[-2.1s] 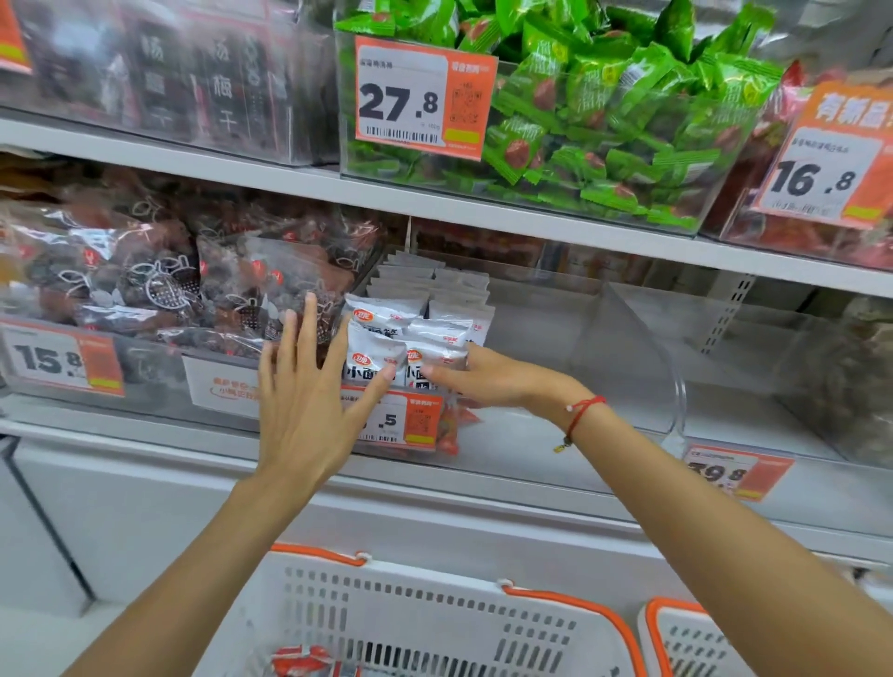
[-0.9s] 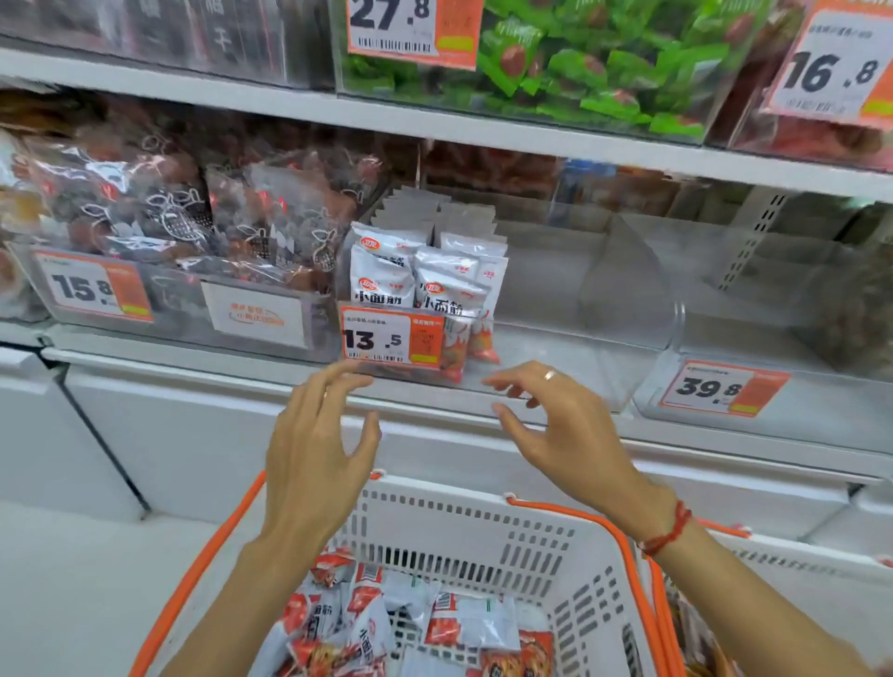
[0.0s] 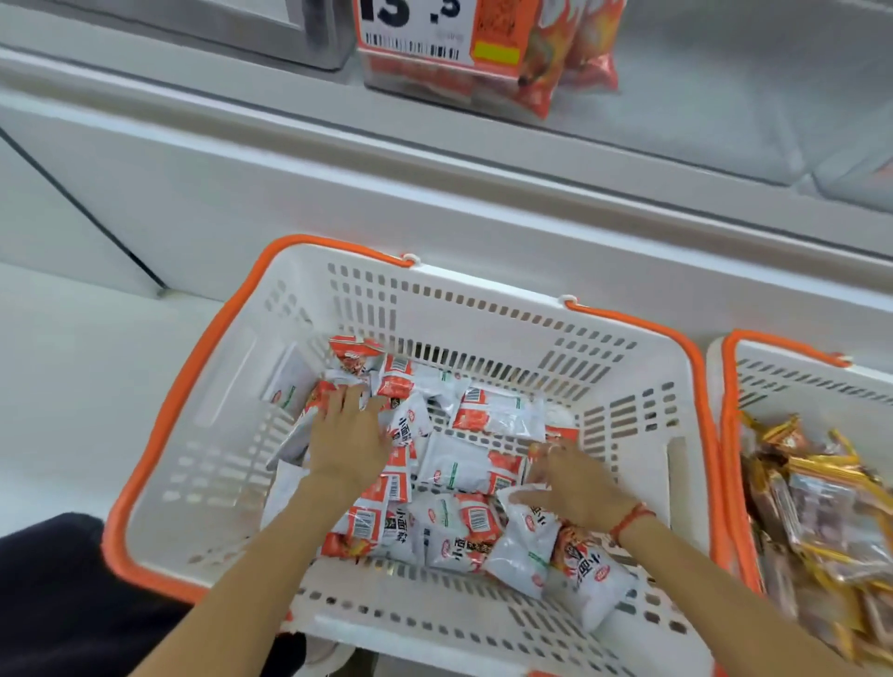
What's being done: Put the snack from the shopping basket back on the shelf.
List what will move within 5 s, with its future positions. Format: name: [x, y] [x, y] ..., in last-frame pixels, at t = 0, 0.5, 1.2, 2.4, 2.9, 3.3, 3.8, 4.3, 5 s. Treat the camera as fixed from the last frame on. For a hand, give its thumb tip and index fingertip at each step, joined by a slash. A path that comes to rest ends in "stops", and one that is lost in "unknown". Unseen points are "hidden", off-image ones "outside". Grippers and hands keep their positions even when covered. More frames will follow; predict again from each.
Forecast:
white and orange snack packet: hidden [466, 403] [409, 401] outside outside outside outside outside outside
white and orange snack packet: hidden hidden [501, 408] outside outside outside outside outside hidden
left hand: [389, 424]/[384, 392] [455, 390]/[428, 379] [410, 346]/[395, 371] outside outside outside outside outside [533, 279]/[529, 260]
right hand: [503, 490]/[538, 494] [499, 382]/[485, 386] [506, 400]/[507, 430] outside outside outside outside outside [632, 352]/[606, 321]

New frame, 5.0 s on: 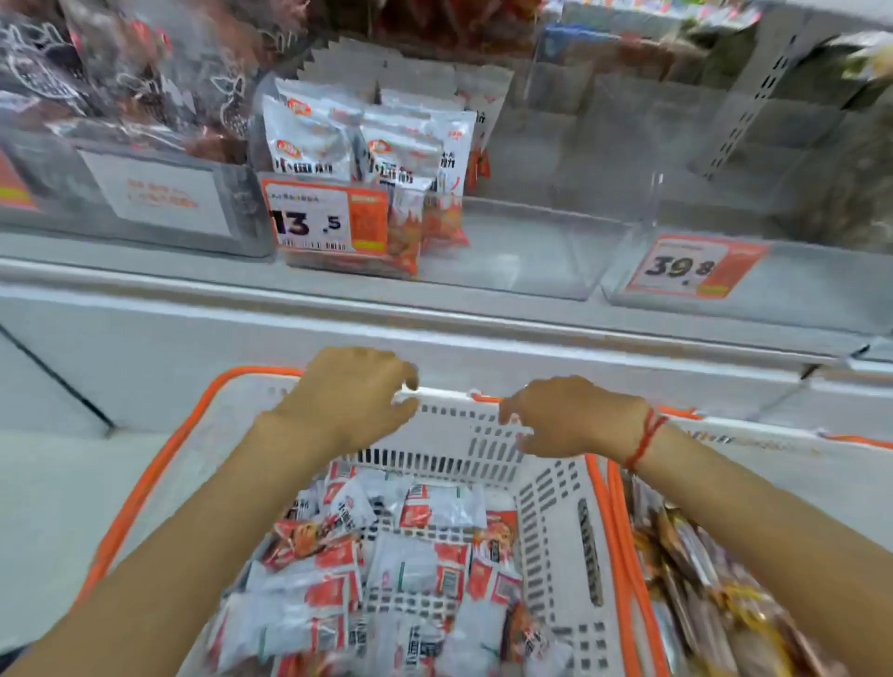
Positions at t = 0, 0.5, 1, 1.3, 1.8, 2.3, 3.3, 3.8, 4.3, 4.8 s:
white and orange snack packet: hidden [420, 569] [413, 499] [330, 529] [311, 516] [391, 497] [405, 462] [517, 257] [520, 136] [491, 162]
white and orange snack packet: hidden hidden [421, 577] [421, 577] [417, 552] [422, 481] [410, 467] [512, 234] [514, 127] [487, 156]
left hand: [421, 387]/[421, 373] [335, 611]/[348, 561] [400, 482]/[393, 491] [335, 499]/[320, 511] [317, 510]/[314, 507] [382, 453]/[373, 469] [392, 440]/[390, 426] [423, 163]/[380, 101] [391, 153]/[384, 153] [390, 150]/[379, 149]
right hand: [513, 434]/[495, 412] [485, 627]/[457, 603] [423, 495]/[416, 494] [401, 543]/[376, 518] [432, 563]/[434, 534] [440, 481]/[426, 490] [404, 465]/[432, 418] [507, 236]/[514, 200] [518, 139]/[522, 139] [482, 164]/[503, 138]

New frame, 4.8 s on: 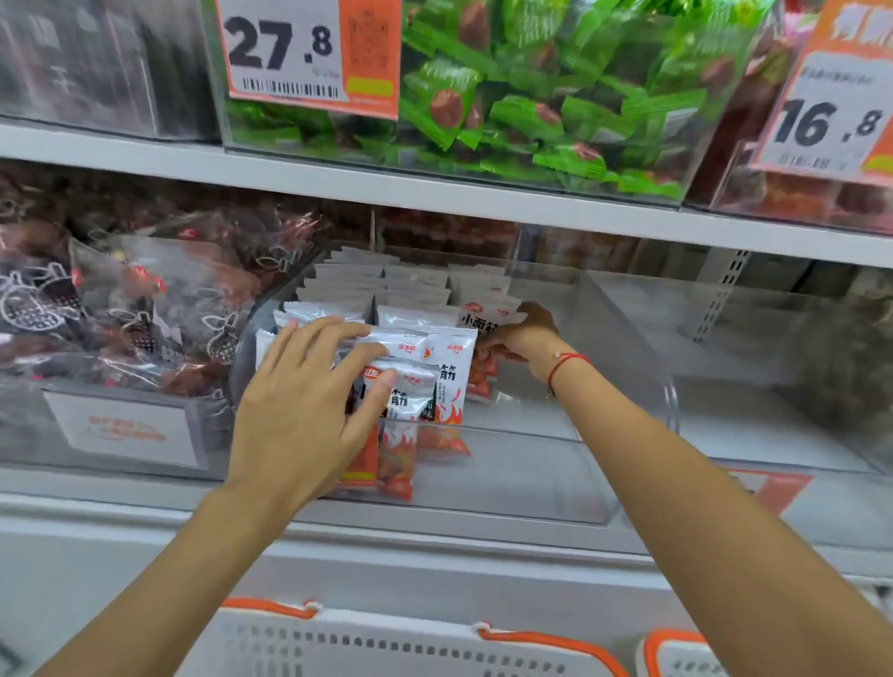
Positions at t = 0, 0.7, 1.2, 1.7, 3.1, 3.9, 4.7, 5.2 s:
white shopping basket with orange handles: [412, 653] [412, 653] [412, 653] [412, 653] outside outside stops
left hand: [382, 369]/[371, 358] [385, 366]/[371, 357] [385, 368]/[371, 357] [388, 370]/[376, 341] outside outside outside outside
right hand: [477, 348]/[497, 320] [463, 358]/[476, 353] [484, 304]/[499, 293] [491, 342]/[503, 302] outside outside outside outside/[475, 672]

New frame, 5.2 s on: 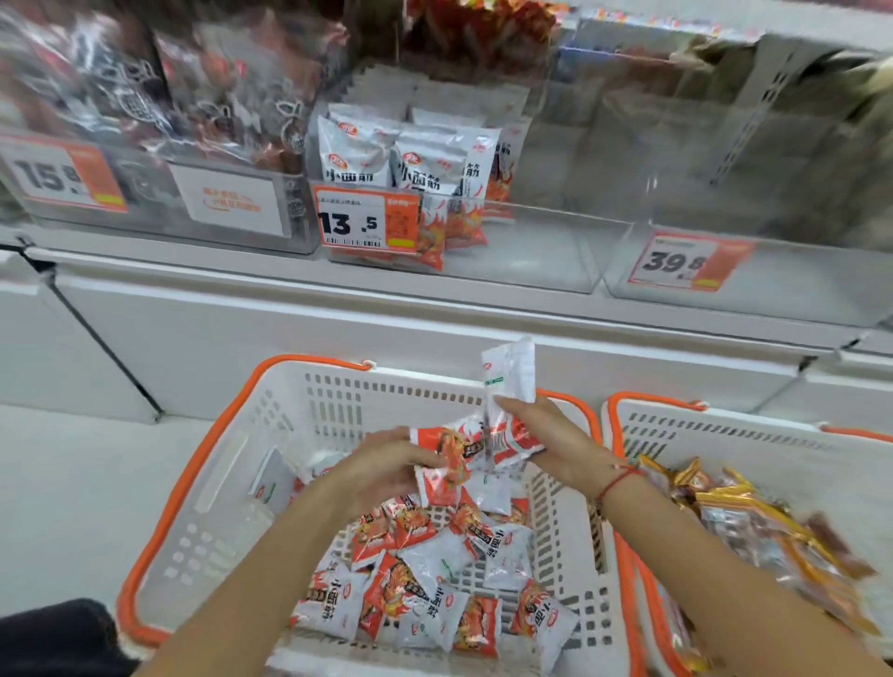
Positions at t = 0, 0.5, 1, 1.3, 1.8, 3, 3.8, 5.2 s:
white and orange snack packet: [449, 449] [433, 385] [439, 364] [461, 335] [597, 119] [492, 165] [500, 142] hidden
white and orange snack packet: [511, 402] [470, 396] [455, 369] [467, 332] [627, 72] [498, 158] [505, 135] hidden
left hand: [449, 463]/[450, 448] [453, 429]/[454, 395] [442, 328]/[460, 339] [452, 287]/[469, 289] [500, 148]/[495, 89] [483, 171]/[471, 117] [427, 243]/[429, 240] [388, 439]/[389, 450]
right hand: [491, 401]/[485, 394] [470, 388]/[466, 383] [452, 351]/[446, 346] [449, 359]/[459, 309] [570, 168]/[608, 114] [487, 177]/[492, 161] [492, 327]/[474, 312] [461, 428]/[454, 430]

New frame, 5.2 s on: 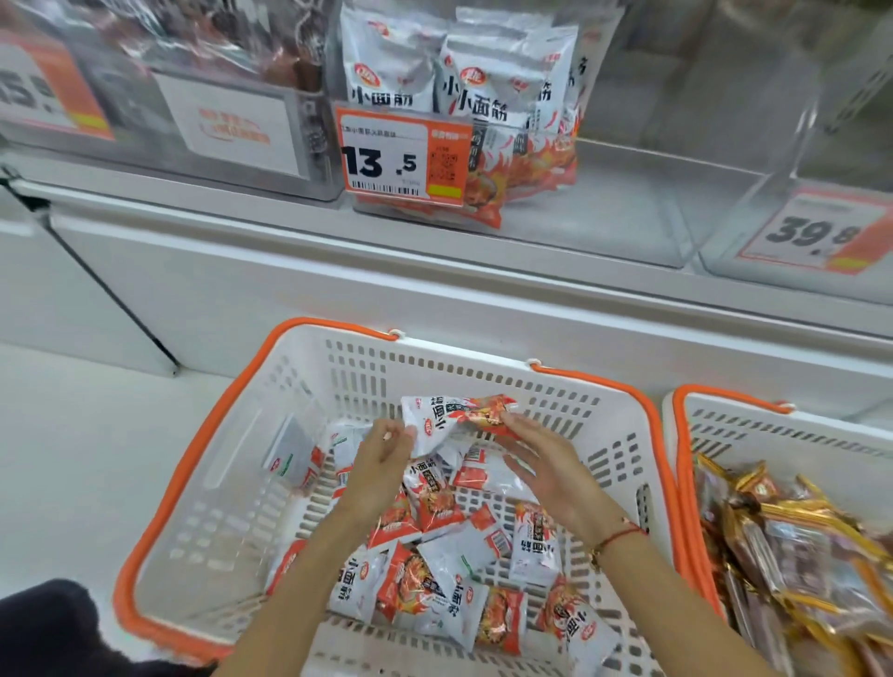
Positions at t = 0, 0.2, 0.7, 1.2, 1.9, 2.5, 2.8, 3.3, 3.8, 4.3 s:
white and orange snack packet: [455, 419] [437, 409] [374, 551] [386, 557] [434, 416] [521, 345] [497, 264] outside outside [587, 59]
white and orange snack packet: [466, 549] [466, 549] [466, 549] [454, 555] [504, 441] [550, 369] [535, 256] outside outside [626, 52]
left hand: [415, 425]/[416, 436] [409, 409]/[399, 422] [380, 444]/[390, 448] [370, 573]/[413, 527] [434, 407]/[453, 414] [497, 288]/[538, 315] [510, 220]/[515, 215] [690, 4]/outside [569, 73]/[565, 39] [531, 46]/[522, 34]
right hand: [500, 420]/[490, 417] [465, 427]/[503, 375] [412, 476]/[407, 471] [475, 586]/[446, 534] [508, 403]/[479, 408] [501, 333]/[515, 322] [484, 312]/[513, 249] [630, 94]/[647, 10] [721, 24]/outside [584, 99]/[599, 86]

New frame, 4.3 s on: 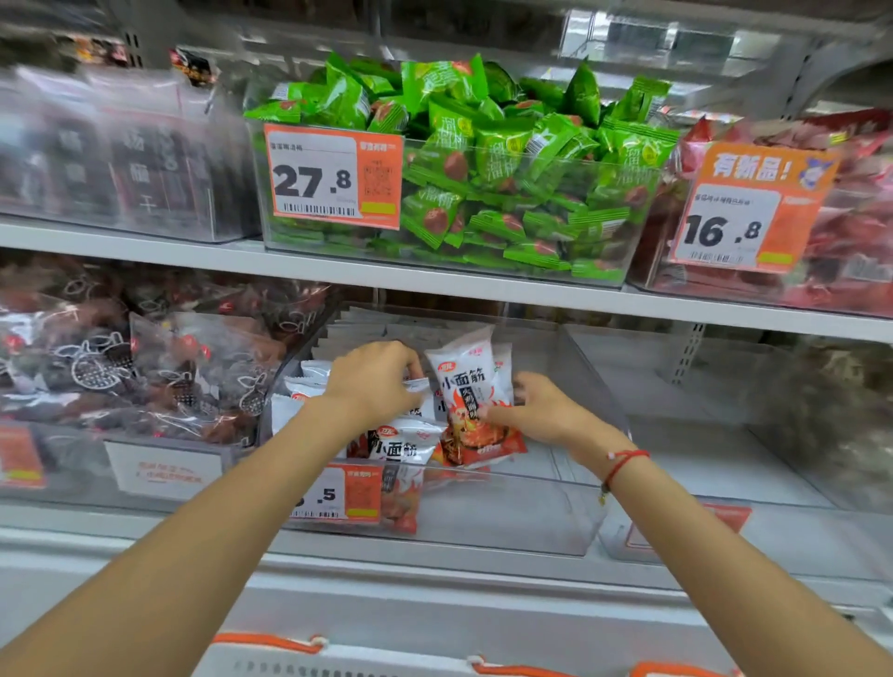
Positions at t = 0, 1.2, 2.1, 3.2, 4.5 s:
white and orange snack packet: [469, 396] [465, 459] [459, 447] [456, 450] [454, 456]
white and orange snack packet: [494, 398] [469, 442] [454, 427] [457, 423] hidden
white shopping basket with orange handles: [398, 664] [398, 664] [398, 664] [398, 664] outside
left hand: [428, 385]/[421, 375] [425, 446]/[412, 379] [417, 441]/[404, 387] [416, 448]/[408, 378] outside
right hand: [474, 415]/[486, 398] [467, 440]/[492, 379] [450, 423]/[439, 377] [450, 431]/[452, 351] outside

